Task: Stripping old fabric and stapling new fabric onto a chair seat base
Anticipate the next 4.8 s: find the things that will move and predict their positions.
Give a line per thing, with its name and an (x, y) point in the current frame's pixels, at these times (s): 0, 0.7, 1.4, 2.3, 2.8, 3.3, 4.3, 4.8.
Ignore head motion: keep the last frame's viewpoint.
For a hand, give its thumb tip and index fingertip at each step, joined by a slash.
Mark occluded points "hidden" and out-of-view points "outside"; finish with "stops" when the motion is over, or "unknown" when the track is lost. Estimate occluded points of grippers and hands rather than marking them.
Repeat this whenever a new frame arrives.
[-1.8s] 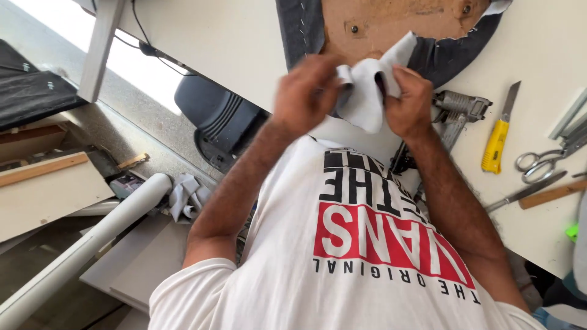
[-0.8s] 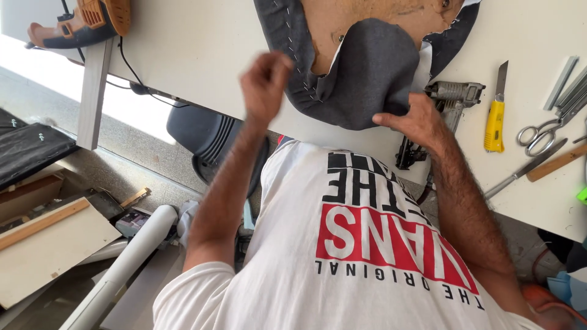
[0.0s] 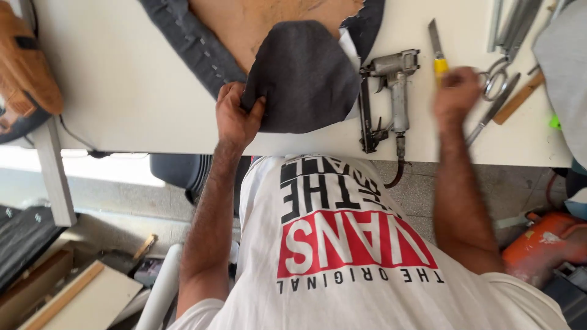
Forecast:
wooden chair seat with gray fabric cover: (275, 41) (287, 47) (278, 52) (276, 45) (248, 47) (203, 31) (196, 27) (204, 31)
metal scissors: (504, 62) (489, 69) (311, 146) (455, 115) stops
yellow utility knife: (439, 60) (439, 60) (439, 60) (437, 60) (391, 45) (322, 54) (192, 72) outside
left hand: (262, 100)/(252, 97) (254, 100)/(250, 92) (251, 97)/(248, 92) (272, 126)/(255, 128) (223, 131)/(227, 121) (160, 125)/(173, 121) (161, 121)/(172, 120) (159, 123)/(169, 128)
right hand: (446, 69)/(447, 72) (469, 87)/(476, 81) (327, 180)/(331, 180) (430, 70)/(453, 55) (405, 21)/(404, 40) (183, 103)/(151, 116) (176, 108)/(180, 103) (256, 37)/(266, 30)

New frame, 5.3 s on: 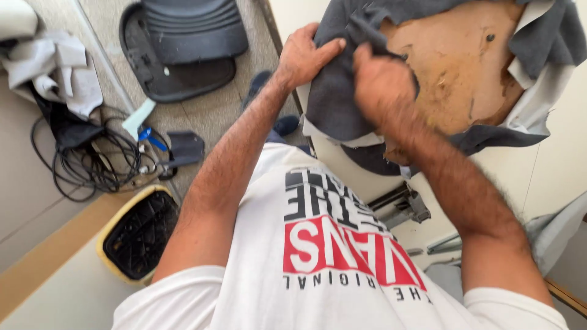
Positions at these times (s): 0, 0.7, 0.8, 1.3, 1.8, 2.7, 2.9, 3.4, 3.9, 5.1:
wooden chair seat with gray fabric cover: (440, 72) (438, 70) (434, 70) (446, 79) (449, 106) (423, 128) (429, 123) (445, 125) (460, 135) (450, 130)
yellow utility knife: (467, 132) (424, 96) (423, 96) (502, 167) (433, 177) (420, 245) (396, 227) (406, 238) (366, 200) (433, 226)
left hand: (342, 42)/(327, 45) (342, 41)/(325, 44) (342, 40)/(326, 44) (343, 41)/(327, 46) (348, 94)/(332, 101) (395, 124)/(388, 127) (403, 126)/(396, 129) (419, 151)/(418, 150) (454, 147)/(452, 136) (394, 160)/(384, 152)
right hand: (365, 68)/(365, 59) (370, 53)/(369, 52) (370, 55)/(366, 52) (444, 112)/(446, 132) (417, 155)/(418, 167) (409, 208)/(406, 204) (362, 195)/(357, 197) (381, 196)/(373, 190) (332, 185)/(327, 183) (390, 190)/(387, 180)

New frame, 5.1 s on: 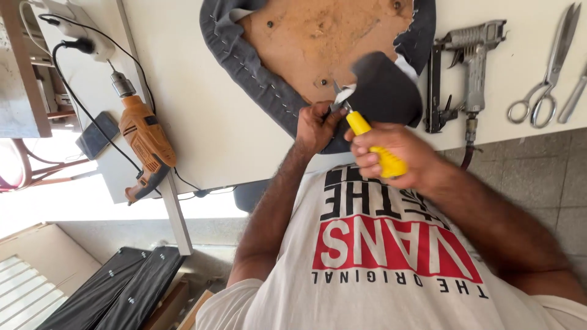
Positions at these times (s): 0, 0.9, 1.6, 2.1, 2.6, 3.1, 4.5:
wooden chair seat with gray fabric cover: (319, 50) (324, 67) (343, 43) (346, 14) (350, 13) (351, 11) (363, 6)
yellow utility knife: (369, 138) (396, 75) (458, 71) (413, 114) (401, 107) (407, 136) (390, 122)
left hand: (346, 110)/(334, 123) (288, 109)/(290, 124) (393, 75)/(367, 88) (401, 58)/(386, 64) (412, 68)/(397, 75) (418, 61)/(403, 64) (442, 30)/(435, 30)
right hand: (356, 140)/(353, 134) (379, 94)/(394, 76) (432, 67)/(444, 61) (420, 135)/(420, 105) (405, 119)/(396, 90) (407, 142)/(407, 114) (389, 121)/(396, 95)

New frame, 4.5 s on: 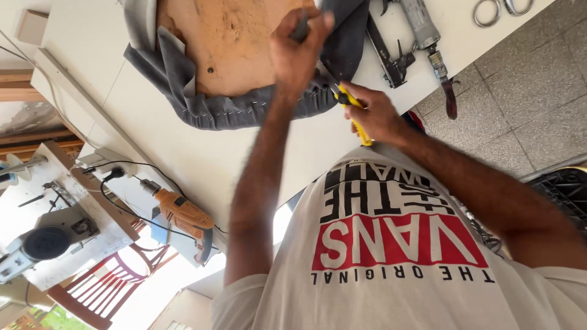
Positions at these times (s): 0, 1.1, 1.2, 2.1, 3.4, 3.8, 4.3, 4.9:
wooden chair seat with gray fabric cover: (248, 46) (241, 56) (242, 56) (237, 51) (239, 53) (243, 56) (272, 56) (267, 71)
yellow utility knife: (350, 108) (349, 116) (349, 122) (330, 115) (379, 36) (409, 15) outside outside
dark gray fabric scrap: hidden hidden hidden hidden (289, 58) (254, 81) (237, 193) (237, 193)
left hand: (327, 16)/(323, 18) (315, 81)/(318, 73) (316, 83)/(317, 76) (303, 79)/(298, 74) (274, 72)/(263, 70) (237, 88)/(245, 81) (280, 145)/(264, 141) (274, 95)/(238, 92)
right hand: (347, 108)/(343, 80) (344, 124)/(344, 99) (344, 129)/(345, 105) (323, 124)/(326, 99) (360, 50)/(351, 49) outside (339, 81)/(338, 83) (310, 121)/(305, 112)

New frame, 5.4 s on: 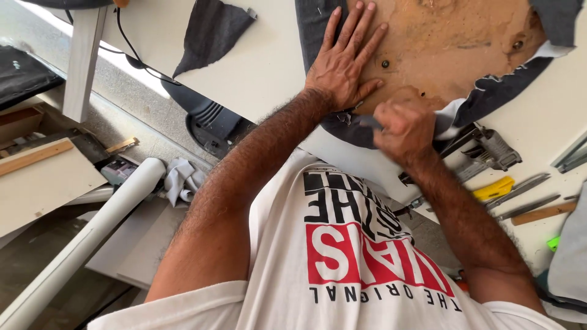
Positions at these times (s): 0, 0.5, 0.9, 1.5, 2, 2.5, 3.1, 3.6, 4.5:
wooden chair seat with gray fabric cover: (427, 53) (417, 56) (409, 73) (400, 84) (404, 80) (402, 76) (416, 64) (416, 61) (400, 63)
gray pneumatic staple gun: (477, 156) (477, 156) (477, 156) (462, 206) (375, 151) (472, 165) (469, 151) (469, 151) (455, 177)
left hand: (387, 83)/(387, 22) (373, 127)/(391, 42) (373, 86)/(392, 44) (379, 86)/(390, 54) (382, 79)/(396, 45) (380, 76)/(394, 40) (382, 77)/(383, 30) (389, 105)/(361, 70) (388, 80)/(379, 72)
right hand: (375, 121)/(385, 125) (364, 81)/(392, 95) (403, 89)/(433, 79) (439, 211)/(455, 188) (356, 174)/(357, 178) (478, 165)/(488, 171) (384, 97)/(438, 91) (397, 51)/(401, 57) (426, 182)/(438, 162)

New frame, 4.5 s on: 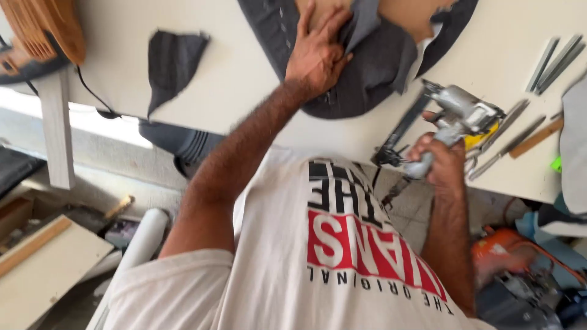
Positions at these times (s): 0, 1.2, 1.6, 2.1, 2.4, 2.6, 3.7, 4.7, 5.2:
wooden chair seat with gray fabric cover: (358, 39) (345, 32) (332, 25) (372, 26) (380, 23) (396, 18) outside outside (443, 12)
gray pneumatic staple gun: (445, 126) (454, 106) stops
left hand: (352, 57)/(342, 54) (282, 23)/(269, 28) (334, 118)/(333, 133) (383, 21)/(402, 34) (412, 54)/(449, 55) (434, 64)/(449, 63) (432, 67)/(414, 78) (427, 64)/(443, 64) (462, 47)/(454, 39)
right hand: (420, 140)/(424, 117) (450, 94)/(467, 76) (446, 17)/(450, 10) (375, 61)/(413, 40) (442, 97)/(431, 84) (438, 83)/(430, 78) (431, 95)/(431, 88) (444, 78)/(444, 54) (478, 55)/(464, 54)

